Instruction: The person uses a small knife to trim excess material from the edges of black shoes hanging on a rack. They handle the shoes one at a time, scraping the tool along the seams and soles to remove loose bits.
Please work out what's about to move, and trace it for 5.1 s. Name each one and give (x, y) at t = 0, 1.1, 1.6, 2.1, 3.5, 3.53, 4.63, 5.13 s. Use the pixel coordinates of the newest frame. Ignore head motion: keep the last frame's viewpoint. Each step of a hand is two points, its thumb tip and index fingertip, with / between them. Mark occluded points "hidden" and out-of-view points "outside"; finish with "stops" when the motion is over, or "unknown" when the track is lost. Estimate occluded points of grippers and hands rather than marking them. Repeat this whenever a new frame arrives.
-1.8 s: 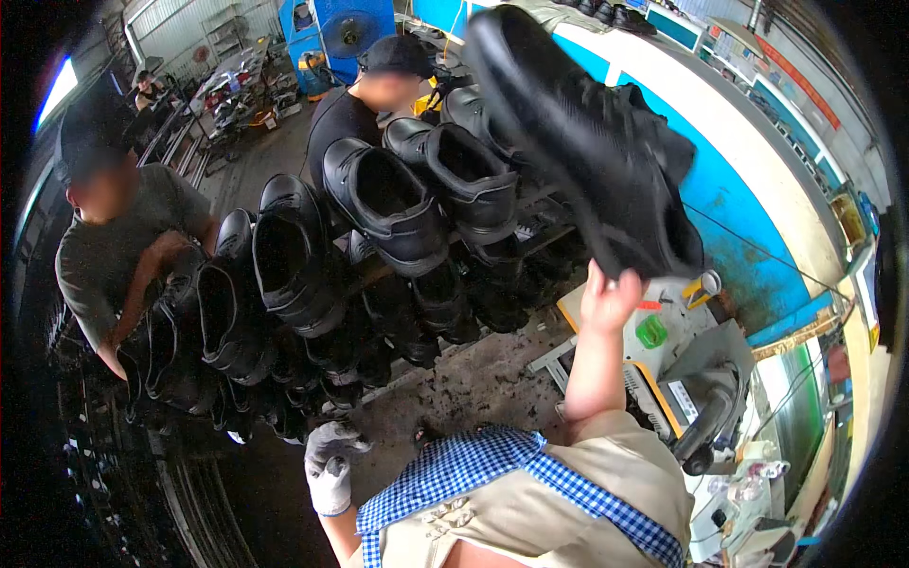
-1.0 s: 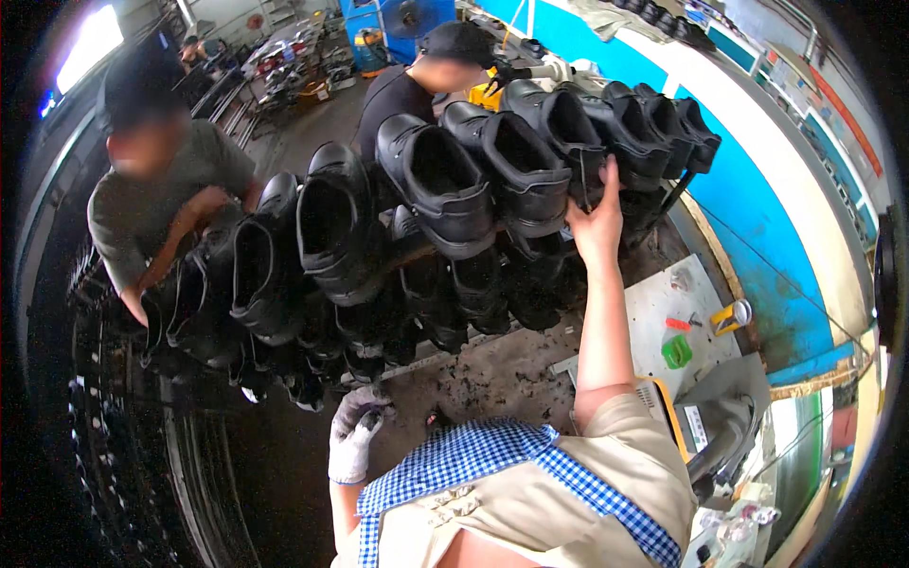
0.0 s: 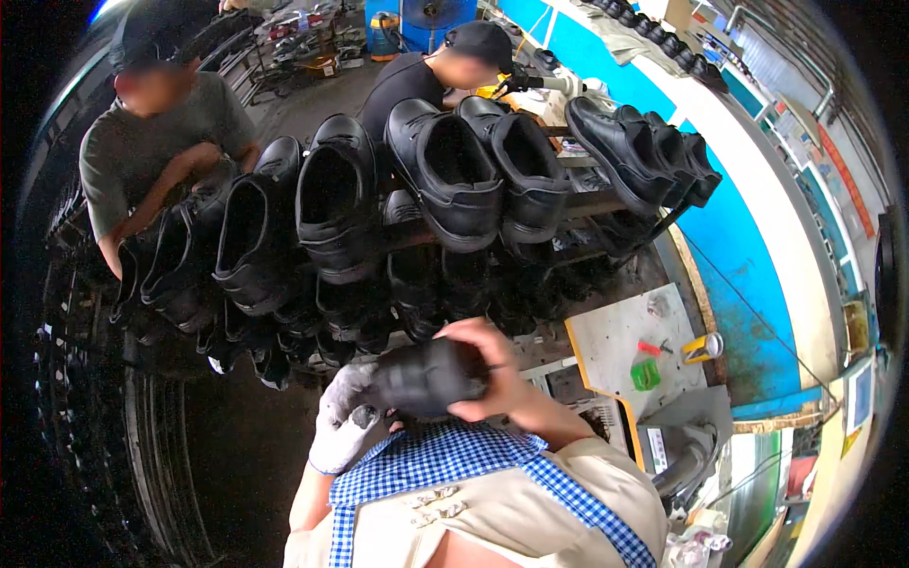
black leather shoe: (426, 378) (299, 420) (293, 435) (292, 431) (273, 449) (275, 450) (295, 455) (277, 416)
small yellow-handled knife: hidden (352, 361) (326, 345) (343, 368) (353, 376) (351, 378) (337, 349) (349, 354)
left hand: (366, 409)/(355, 374) (333, 416)/(326, 405) (352, 451)/(338, 436) (301, 433)/(304, 419) (280, 433)/(247, 398) (282, 433)/(251, 396) (307, 444)/(287, 397) (219, 434)/(217, 421)
right hand: (450, 405)/(453, 330) (332, 380)/(335, 376) (317, 357)/(326, 355) (338, 391)/(339, 389) (341, 390)/(328, 380) (337, 393)/(323, 384) (345, 396)/(349, 386) (356, 417)/(335, 369)

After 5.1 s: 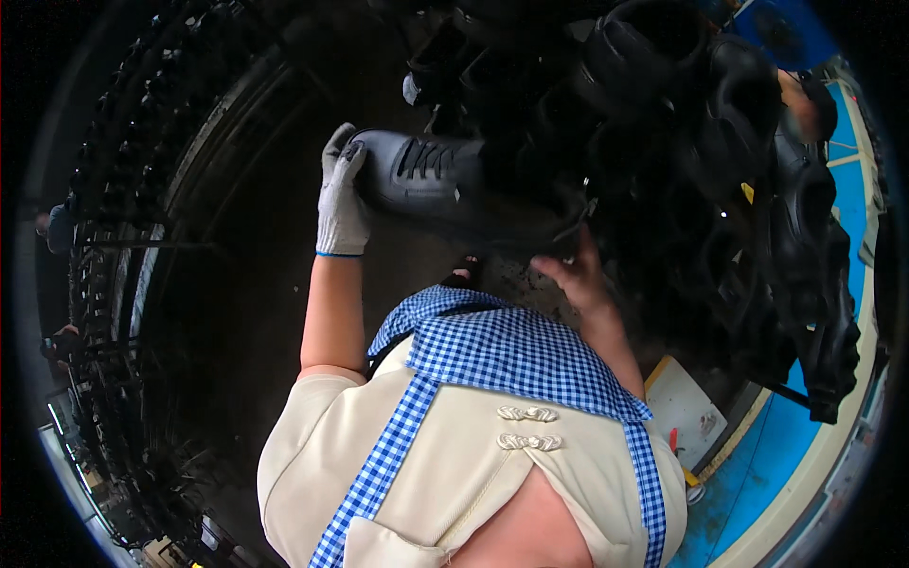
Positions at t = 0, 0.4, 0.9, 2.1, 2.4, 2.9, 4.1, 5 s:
black leather shoe: (462, 187) (481, 208) (845, 371) (828, 292) stops
black leather shoe: (802, 220) (802, 220) (802, 220) (793, 461) (785, 364) (520, 208) (488, 180) (474, 202)
small yellow-handled knife: (585, 210) hidden hidden hidden (735, 406) (578, 245) (572, 214) hidden
left hand: (354, 145)/(360, 131) (340, 159)/(370, 138) (476, 177)/(495, 165) (526, 225)/(540, 212) (539, 251)/(558, 222) (520, 233)/(522, 222) (482, 209)/(493, 190) (397, 163)/(383, 123)
right hand: (530, 265)/(549, 204) (552, 274)/(553, 230) (763, 399)/(780, 402) (716, 526)/(756, 507) (696, 385)/(750, 325) (554, 245)/(565, 214) (543, 223)/(545, 205) (558, 265)/(549, 241)

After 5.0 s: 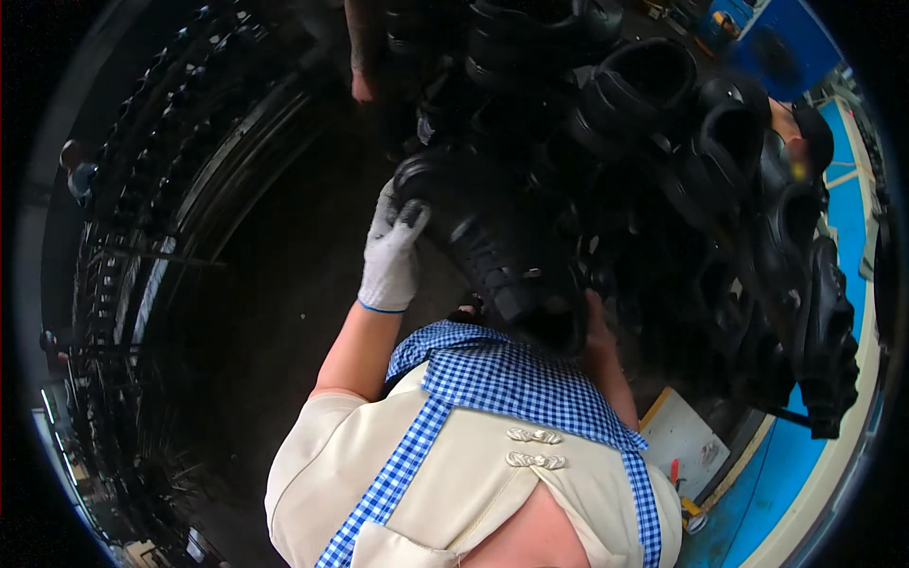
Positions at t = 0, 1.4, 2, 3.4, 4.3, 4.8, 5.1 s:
black leather shoe: (490, 248) (493, 284) (468, 261) (526, 231) (458, 218) (472, 256) (476, 256)
small yellow-handled knife: hidden (550, 250) (576, 259) (594, 317) (590, 277) (587, 253) (570, 258)
left hand: (422, 211)/(408, 171) (515, 273)/(513, 208) (456, 223)/(450, 170) (403, 173)/(419, 175) (409, 206)/(417, 194) (451, 269)/(457, 248) (453, 262)/(466, 247)
right hand: (565, 305)/(556, 283) (572, 271)/(557, 244) (554, 288)/(574, 232) (591, 292)/(576, 267) (511, 315)/(543, 254) (550, 300)/(560, 254) (564, 284)/(571, 238)

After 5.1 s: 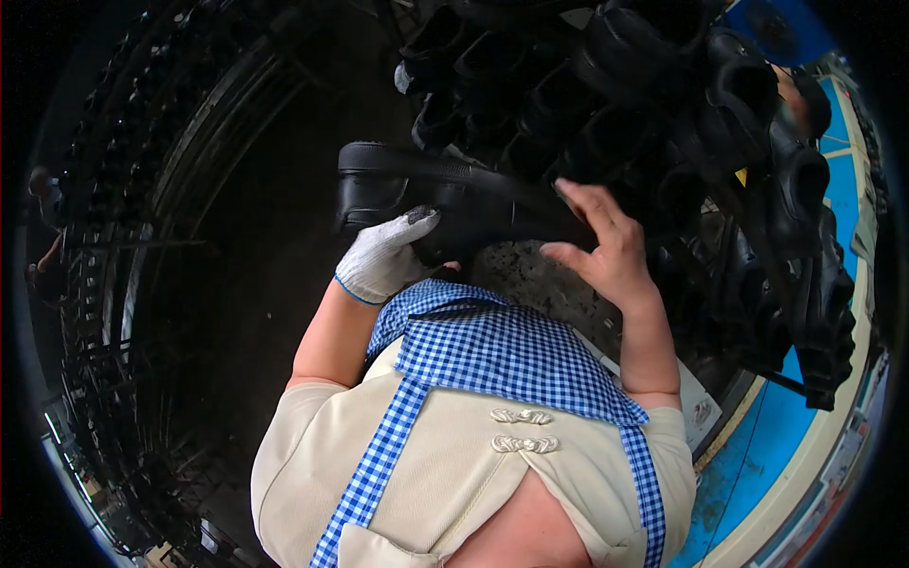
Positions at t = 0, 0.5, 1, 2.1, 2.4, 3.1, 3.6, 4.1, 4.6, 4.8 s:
black leather shoe: (454, 206) (456, 204) (461, 200) (468, 206) (475, 208) stops
small yellow-handled knife: (561, 206) (526, 215) (525, 205) (541, 214) (533, 208) (547, 212) (539, 211) (535, 213) (537, 210) (555, 204)
left hand: (429, 214)/(443, 197) (453, 216)/(465, 191) (460, 216)/(468, 191) (461, 221)/(469, 198) (470, 222)/(478, 201) (468, 220)/(472, 197) (474, 223)/(478, 201) (472, 224)/(476, 201) stops
right hand: (554, 236)/(562, 184) (564, 229)/(528, 206) (564, 224)/(534, 202) (581, 233)/(556, 212) (575, 225)/(550, 209) (580, 227)/(559, 212) (577, 229)/(554, 212) (568, 226)/(545, 213) (565, 225)/(544, 207) (582, 223)/(567, 204)

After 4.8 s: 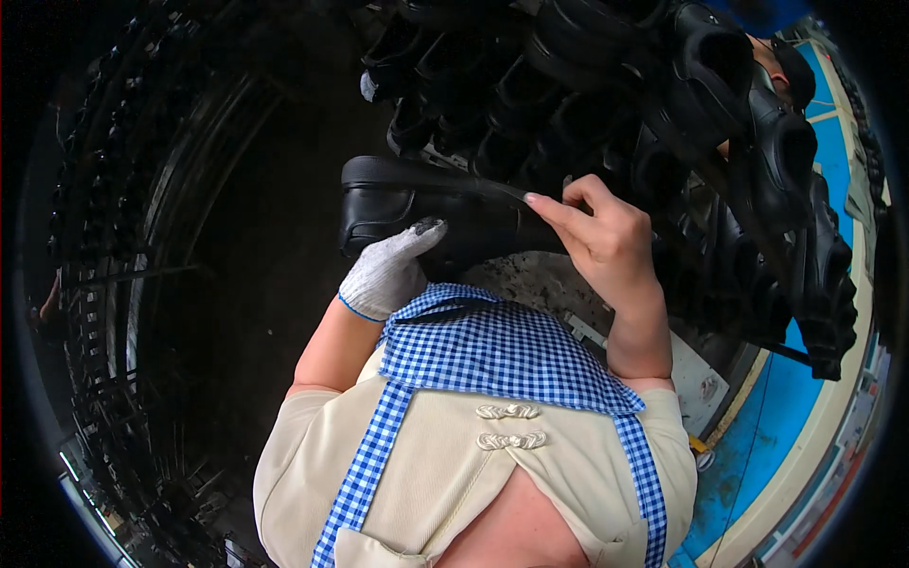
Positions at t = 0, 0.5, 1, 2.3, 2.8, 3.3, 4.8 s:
black leather shoe: (445, 213) (447, 213) (441, 210) (669, 200) (800, 238) (773, 182) (773, 182)
black leather shoe: (781, 159) (781, 159) (781, 159) (781, 159) (781, 159) (773, 104) (553, 268)
small yellow-handled knife: (525, 197) (516, 213) (516, 201) hidden hidden (714, 224) hidden
left hand: (440, 224)/(443, 199) (441, 222)/(444, 197) (436, 220)/(439, 195) (588, 228)/(615, 199) (629, 282)/(656, 263) (729, 170)/(783, 134) (568, 256)/(589, 203)
right hand: (556, 214)/(537, 196) (551, 234)/(528, 211) (545, 220)/(529, 200) (567, 318)/(619, 250) (751, 313)/(735, 258) (732, 250)/(717, 227) (603, 268)/(612, 253)

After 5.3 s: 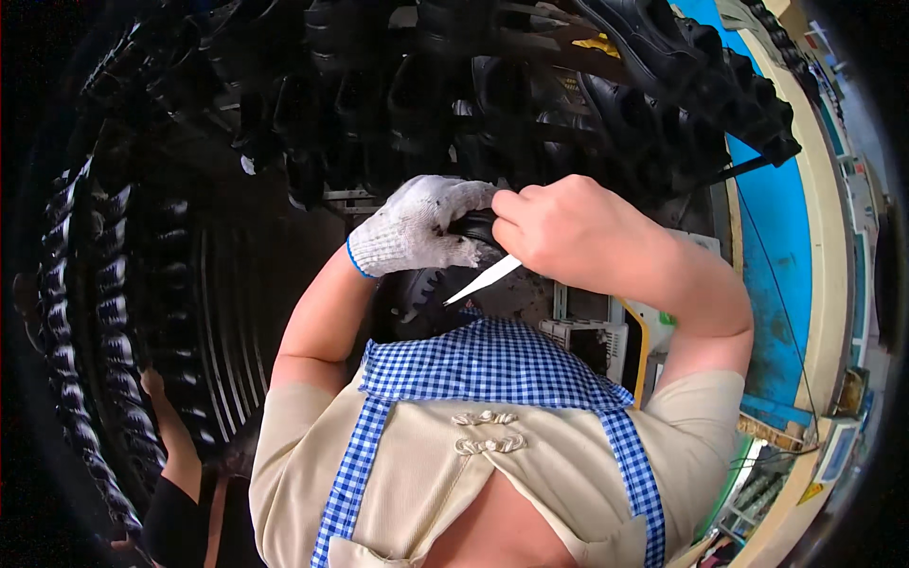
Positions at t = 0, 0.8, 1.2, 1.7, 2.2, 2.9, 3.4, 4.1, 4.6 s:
black leather shoe: (433, 277) (426, 181) (455, 207) (524, 197) (545, 196) (534, 201) (543, 147) (550, 150) (573, 187)
small yellow-handled knife: (486, 278) hidden hidden (612, 198) (643, 197) (574, 149) (581, 191) (600, 188) (607, 216)
left hand: (483, 266)/(495, 199) (298, 147)/(340, 121) (315, 170)/(363, 134) (420, 187)/(437, 182) (444, 190)/(457, 191) (495, 163)/(527, 168) (523, 196)/(530, 169) (562, 202)/(568, 195) (550, 225)/(568, 209)
right hand: (527, 243)/(525, 235) (522, 270)/(548, 205) (535, 287)/(566, 224) (560, 235)/(589, 187) (599, 217)/(613, 192) (547, 216)/(580, 154) (583, 233)/(587, 202) (590, 228)/(602, 196) (611, 221)/(622, 200)

